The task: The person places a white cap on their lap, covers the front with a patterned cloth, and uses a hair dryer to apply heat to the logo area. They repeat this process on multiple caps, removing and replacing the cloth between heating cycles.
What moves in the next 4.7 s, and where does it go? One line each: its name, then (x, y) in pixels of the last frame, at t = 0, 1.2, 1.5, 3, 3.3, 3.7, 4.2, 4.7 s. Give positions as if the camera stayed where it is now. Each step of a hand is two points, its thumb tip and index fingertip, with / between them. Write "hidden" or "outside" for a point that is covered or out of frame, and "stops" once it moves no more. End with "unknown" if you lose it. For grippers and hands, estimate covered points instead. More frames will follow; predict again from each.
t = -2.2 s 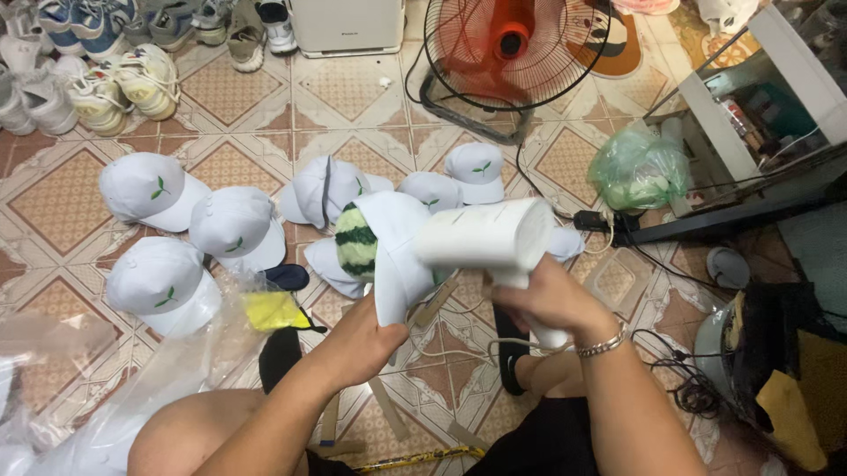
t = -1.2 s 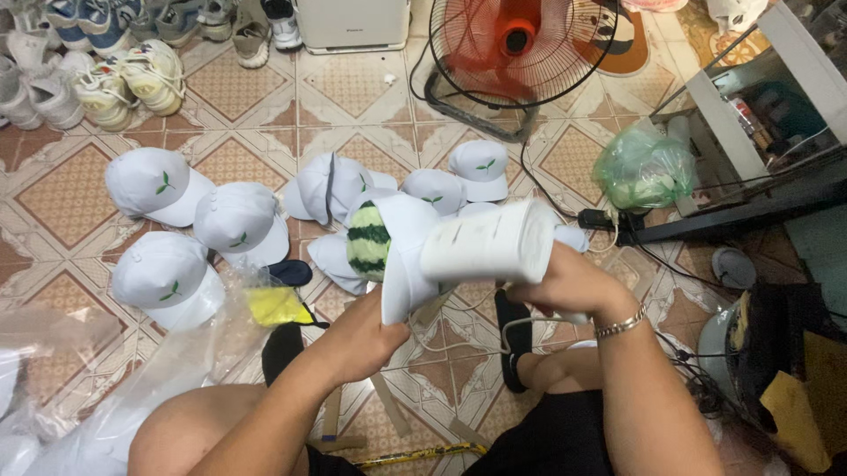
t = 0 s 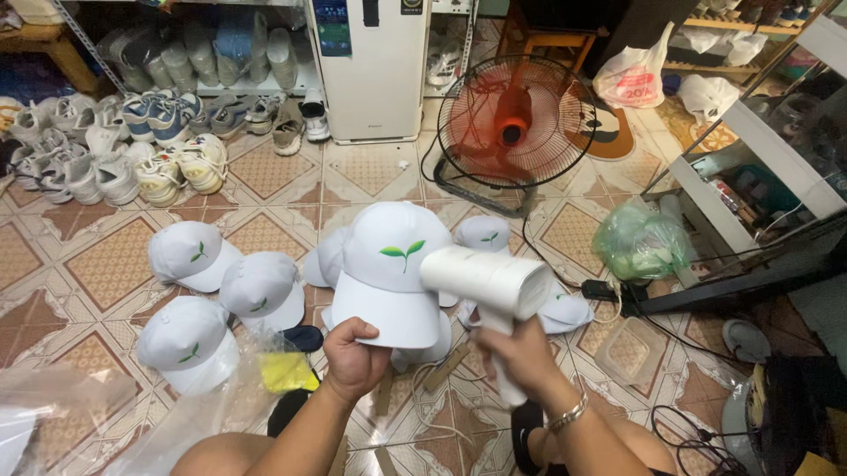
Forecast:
white handheld dryer: (490, 291) (483, 293) (498, 275) (495, 276) (484, 293) (487, 294) (505, 276) (503, 276)
right hand: (475, 333)/(480, 314) (469, 332)/(470, 320) (479, 319)/(479, 311) (480, 321)/(480, 311) (475, 338)/(476, 323) (481, 335)/(482, 317) (494, 320)/(495, 305) (485, 323)/(486, 312)

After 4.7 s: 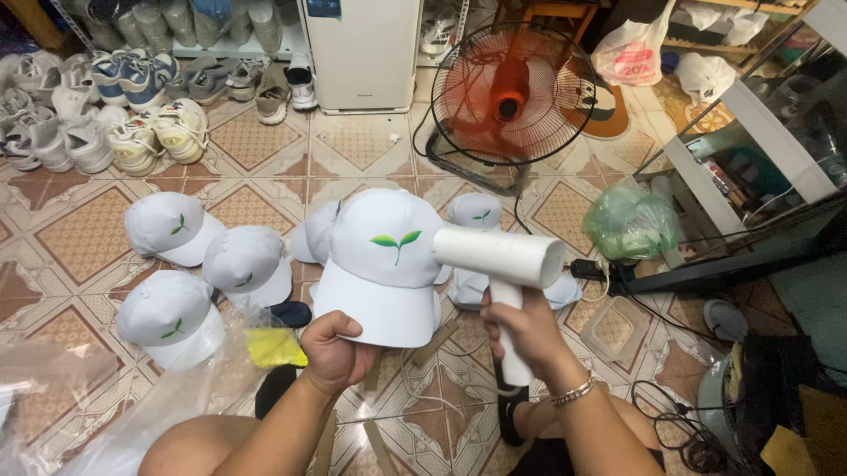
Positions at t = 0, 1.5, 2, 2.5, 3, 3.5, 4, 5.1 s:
white cap with green sprout logo: (381, 264) (373, 257) (392, 255) (378, 247) (392, 271) (395, 352) outside outside
white handheld dryer: (502, 267) (488, 274) (584, 245) (439, 330) (430, 440) outside hidden hidden
watermelon-patterned plush cloth bundle: hidden hidden hidden hidden hidden (343, 402) outside outside
left hand: (350, 325)/(379, 271) (349, 325)/(376, 270) (329, 307)/(371, 260) (293, 280)/(337, 245) (345, 327)/(372, 282) (482, 422)/(477, 402) outside outside
right hand: (482, 315)/(483, 304) (468, 323)/(468, 317) (558, 266)/(543, 267) (444, 367)/(454, 349) (420, 466)/(422, 448) (481, 463)/(522, 415) outside outside

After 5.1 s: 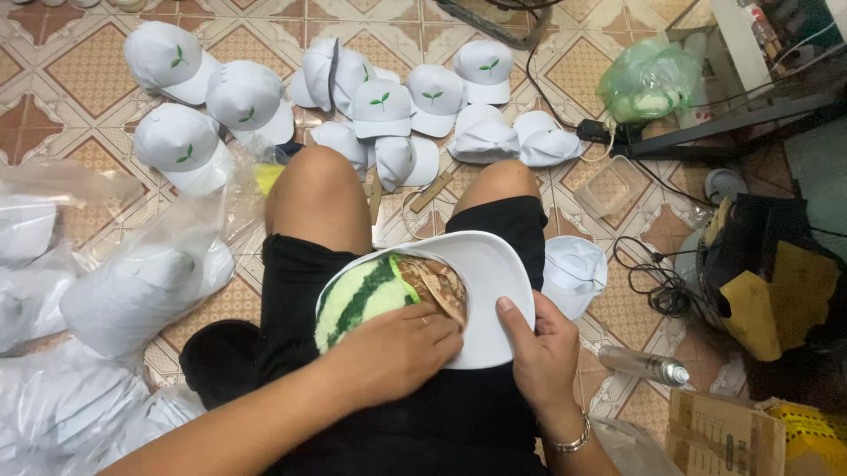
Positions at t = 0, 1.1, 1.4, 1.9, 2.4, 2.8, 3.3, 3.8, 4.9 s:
white cap with green sprout logo: (470, 291) (385, 202) (384, 193) (434, 234) (377, 305) (403, 374) (407, 388) (398, 393) (432, 322)
watermelon-patterned plush cloth bundle: (377, 299) hidden hidden hidden (422, 280) (409, 279) (386, 286) (394, 288) (424, 243)
left hand: (438, 363)/(447, 348) (326, 286)/(374, 217) (307, 257)/(364, 201) (348, 322)/(392, 287) (387, 350)/(396, 334) (372, 393)/(391, 378) (373, 393)/(376, 383) (338, 415)/(354, 400) (396, 251)/(392, 234)
right hand: (506, 303)/(500, 289) (400, 285)/(380, 261) (462, 275)/(494, 235) (486, 266)/(477, 233) (402, 359)/(400, 353) (400, 360)/(382, 329) (384, 376)/(386, 365) (411, 365)/(387, 339) (483, 314)/(455, 243)

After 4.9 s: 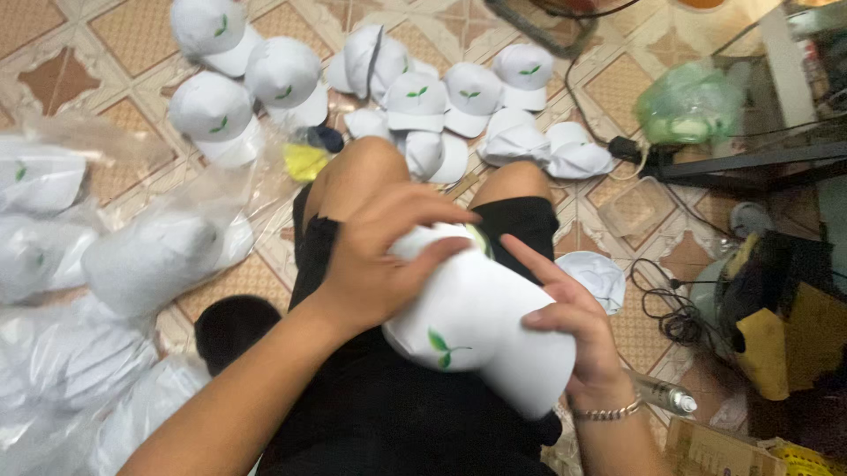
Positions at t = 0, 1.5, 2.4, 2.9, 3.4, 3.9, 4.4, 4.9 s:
white cap with green sprout logo: (474, 317) (382, 62) (359, 43) (378, 57) (401, 54) (405, 62) (406, 69) (403, 79)
white handheld dryer: hidden (418, 239) (439, 190) (494, 74) (474, 57) (472, 72) (476, 74) (469, 78)
watermelon-patterned plush cloth bundle: (475, 239) hidden hidden (326, 38) (360, 42) (369, 43) (371, 49) (372, 57)
left hand: (452, 244)/(451, 227) (372, 87)/(378, 73) (359, 94)/(364, 85) (373, 108)/(363, 59) (396, 123)/(393, 61) (400, 121)/(401, 54) (398, 126)/(403, 64) (388, 124)/(404, 77)
right hand: (524, 317)/(499, 241) (408, 263)/(412, 253) (442, 204)/(441, 205) (475, 116)/(488, 103) (455, 95)/(460, 100) (459, 106)/(459, 109) (460, 114)/(464, 114) (461, 128)/(471, 122)

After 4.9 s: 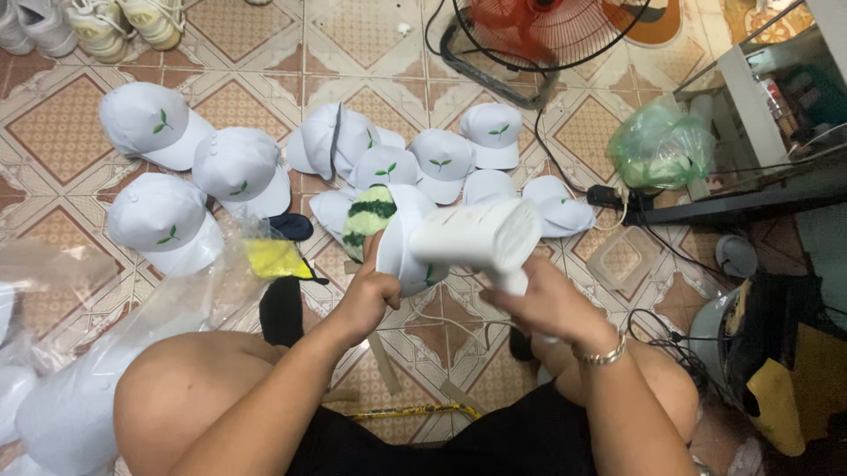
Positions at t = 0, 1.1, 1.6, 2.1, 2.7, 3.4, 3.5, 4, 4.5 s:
white cap with green sprout logo: (405, 238) (404, 224) (409, 233) (421, 237) (421, 235) (419, 231) (422, 233) (422, 227) (419, 226)
white handheld dryer: (482, 239) (490, 228) (480, 242) (500, 232) (504, 246) (491, 263) (501, 251) (485, 263) (489, 270)
watermelon-patterned plush cloth bundle: (368, 219) (359, 210) (367, 219) (381, 215) (383, 214) (379, 214) (382, 215) (387, 215) (384, 208)
right hand: (483, 302)/(488, 283) (481, 284)/(483, 280) (481, 298)/(474, 285) (503, 292)/(503, 272) (517, 307)/(507, 285) (512, 310)/(504, 270) (516, 302)/(511, 262) (510, 307)/(498, 262) (510, 307)/(501, 259)

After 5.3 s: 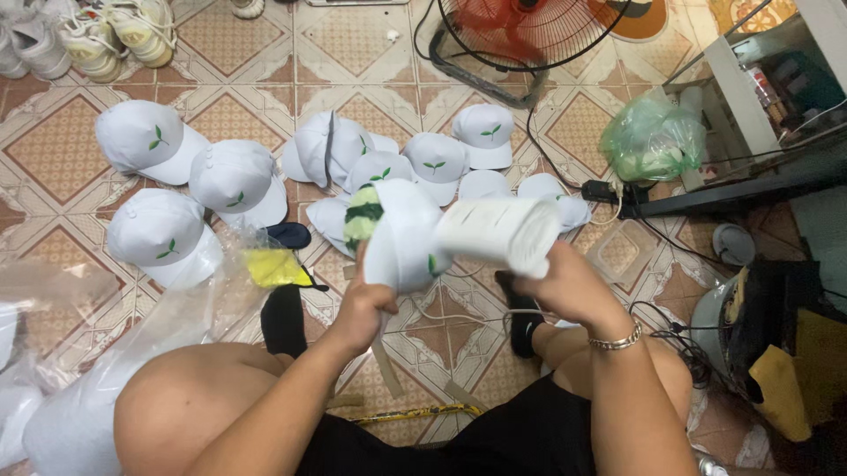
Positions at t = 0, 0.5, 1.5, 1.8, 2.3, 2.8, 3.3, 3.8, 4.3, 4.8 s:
white cap with green sprout logo: (404, 238) (400, 233) (397, 235) (397, 234) (401, 244) (409, 242) (400, 245) (383, 222) stops
white handheld dryer: (500, 234) (487, 221) (474, 247) (467, 263) (481, 246) (489, 231) (521, 201) (479, 249) (485, 251) (495, 237)
left hand: (391, 300)/(396, 246) (392, 289)/(394, 249) (391, 294)/(389, 234) (391, 293)/(391, 234) (389, 296)/(391, 237) (394, 301)/(401, 237) (372, 283)/(383, 238) (346, 273)/(371, 228) stops
right hand: (516, 288)/(514, 259) (483, 285)/(484, 272) (490, 299)/(484, 267) (490, 302)/(488, 270) (503, 293)/(497, 259) (507, 280)/(506, 250) (526, 249)/(530, 232) (471, 307)/(480, 276) (484, 303)/(488, 275) (483, 295)/(490, 281)

